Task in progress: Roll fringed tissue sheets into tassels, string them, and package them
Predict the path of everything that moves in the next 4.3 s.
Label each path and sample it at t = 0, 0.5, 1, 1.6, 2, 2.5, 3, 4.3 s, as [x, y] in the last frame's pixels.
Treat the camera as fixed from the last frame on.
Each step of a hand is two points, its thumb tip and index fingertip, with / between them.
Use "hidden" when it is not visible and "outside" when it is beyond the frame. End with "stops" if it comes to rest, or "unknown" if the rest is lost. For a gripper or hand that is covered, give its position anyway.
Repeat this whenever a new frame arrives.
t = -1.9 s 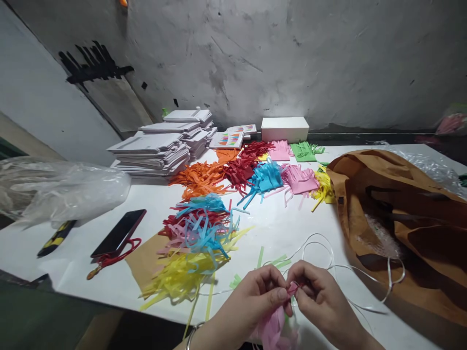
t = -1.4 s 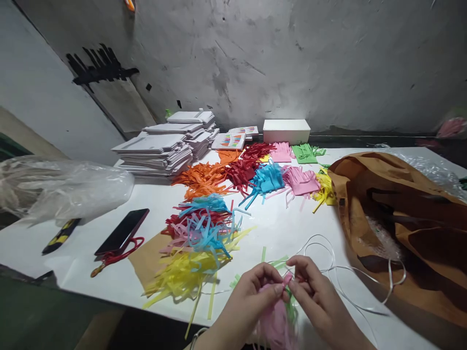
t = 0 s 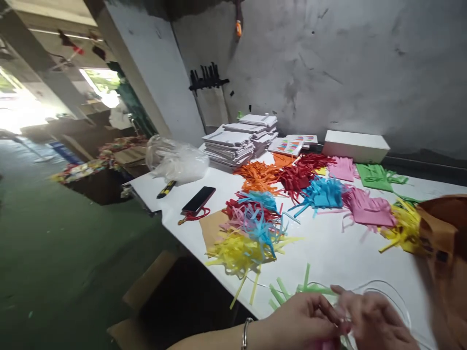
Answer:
pink tissue tassel: [325, 345] [256, 318] [239, 290] [272, 302] [281, 310] [294, 321] [254, 276] [316, 292]
yellow tissue tassel: [241, 255] [241, 255] [263, 264] [296, 301] [306, 309] [309, 302] [304, 291] [322, 299]
white string: [383, 297] [366, 297] [367, 297] [390, 309] [401, 315] [401, 315] [409, 326] [397, 311]
left hand: [351, 335]/[338, 326] [252, 298]/[265, 296] [268, 247]/[272, 249] [289, 280]/[298, 276] [296, 285]/[307, 282] [299, 290]/[310, 283] [297, 297]/[307, 300] [307, 290]/[312, 294]
right hand: [365, 313]/[352, 318] [283, 266]/[278, 264] [297, 245]/[297, 237] [313, 291]/[300, 269] [322, 301]/[305, 281] [317, 274]/[305, 277] [375, 257]/[368, 262] [316, 291]/[308, 285]

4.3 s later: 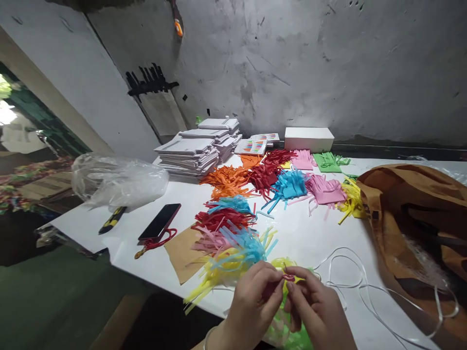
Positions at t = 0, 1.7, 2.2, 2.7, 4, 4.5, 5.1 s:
pink tissue tassel: [287, 282] [298, 307] stops
red tissue tassel: [213, 222] [270, 307] [272, 310] [270, 313] [256, 290] [289, 332] [289, 332]
blue tissue tassel: [247, 246] [247, 246] [247, 246] [247, 246] [247, 246] [252, 238] [277, 292]
white string: [352, 272] [354, 274] [355, 275] [356, 274] [330, 261] [350, 264] [356, 275]
metal needle: hidden [291, 274] [292, 271] [289, 273] [349, 249] [314, 257] [298, 260]
left hand: [281, 283]/[285, 285] [289, 272]/[290, 262] [286, 270]/[286, 265] [282, 270]/[280, 266] [304, 305]/[316, 295] [252, 234]/[257, 233] [287, 284]/[290, 278]
right hand: [287, 281]/[283, 277] [296, 289]/[288, 300] [296, 287]/[286, 295] [293, 285]/[287, 301] [343, 256]/[341, 261] [317, 267]/[313, 268] [301, 270]/[294, 268]

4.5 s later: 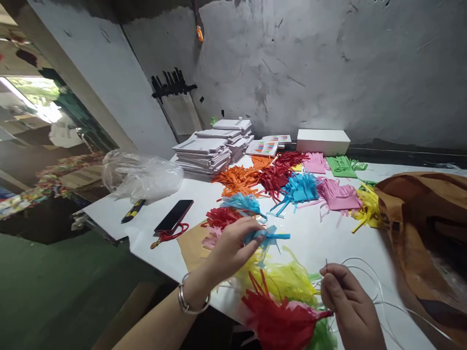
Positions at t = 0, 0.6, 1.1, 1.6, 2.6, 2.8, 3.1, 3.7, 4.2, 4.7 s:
blue tissue tassel: [261, 238] [287, 298] [282, 313] [281, 313] [277, 315] [277, 315] [275, 315] [277, 315] [278, 320] [283, 314]
white string: [365, 277] [376, 291] [379, 289] [377, 286] [374, 287] stops
metal needle: [326, 264] [309, 266] [306, 279] [304, 277] [303, 287] [303, 283] [303, 282] [302, 285] hidden hidden
left hand: [262, 235]/[267, 234] [297, 290]/[299, 284] [295, 273]/[293, 276] [294, 271]/[292, 272] [297, 282]/[290, 283] [293, 277]/[287, 279] [289, 275]/[286, 276] [291, 277]/[287, 280] [297, 285]/[292, 286] [295, 293]/[296, 295]
right hand: [329, 276]/[323, 276] [313, 277]/[304, 274] [310, 286]/[303, 297] [309, 287]/[303, 298] [307, 289]/[307, 306] [307, 288]/[305, 303] [308, 288]/[305, 303] [306, 290]/[305, 306] [307, 291]/[305, 305] [298, 294]/[291, 285]

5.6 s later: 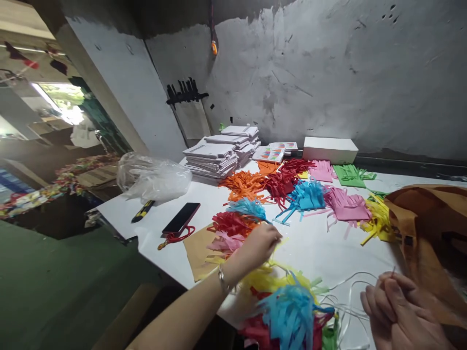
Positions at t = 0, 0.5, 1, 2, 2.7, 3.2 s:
orange tissue tassel: [247, 226] [261, 179] [304, 348] [304, 341] [302, 348] outside
white string: [350, 294] [376, 285] [382, 292] [396, 310] [398, 310] [402, 313]
metal needle: [394, 271] [352, 274] [343, 284] [320, 307] hidden hidden
left hand: [284, 247]/[287, 247] [262, 162]/[266, 165] [314, 292]/[308, 293] [314, 296]/[307, 297] [324, 315]/[316, 321] [323, 325]/[322, 333]
right hand: [389, 279]/[386, 277] [356, 286]/[350, 285] unknown

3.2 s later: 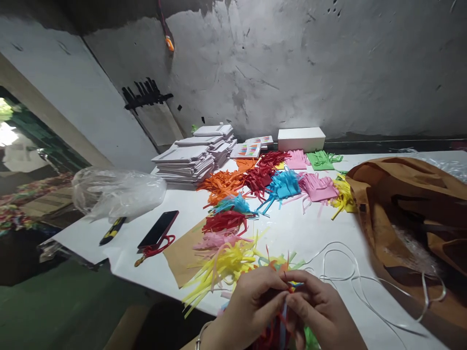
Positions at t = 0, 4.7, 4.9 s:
orange tissue tassel: [276, 321] [292, 223] [292, 223]
green tissue tassel: hidden [272, 292] [276, 303]
white string: [347, 267] [336, 257] [344, 262]
left hand: [288, 294]/[288, 301] [275, 266]/[284, 262] [279, 270]/[288, 266]
right hand: [286, 295]/[277, 285] [290, 284]/[281, 273] [291, 286]/[283, 278]

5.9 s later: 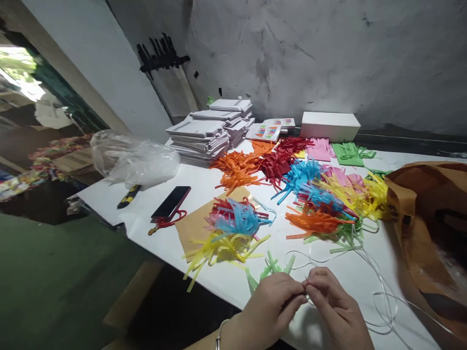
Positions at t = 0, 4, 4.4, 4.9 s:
green tissue tassel: [271, 277] [280, 286] stops
yellow tissue tassel: [223, 250] [283, 313] [285, 316] [297, 261]
left hand: [304, 298]/[310, 299] [288, 282]/[283, 290] [293, 295]/[296, 301] [262, 236]/[269, 240]
right hand: [307, 286]/[304, 292] [293, 289]/[286, 300] [302, 278]/[298, 284] unknown

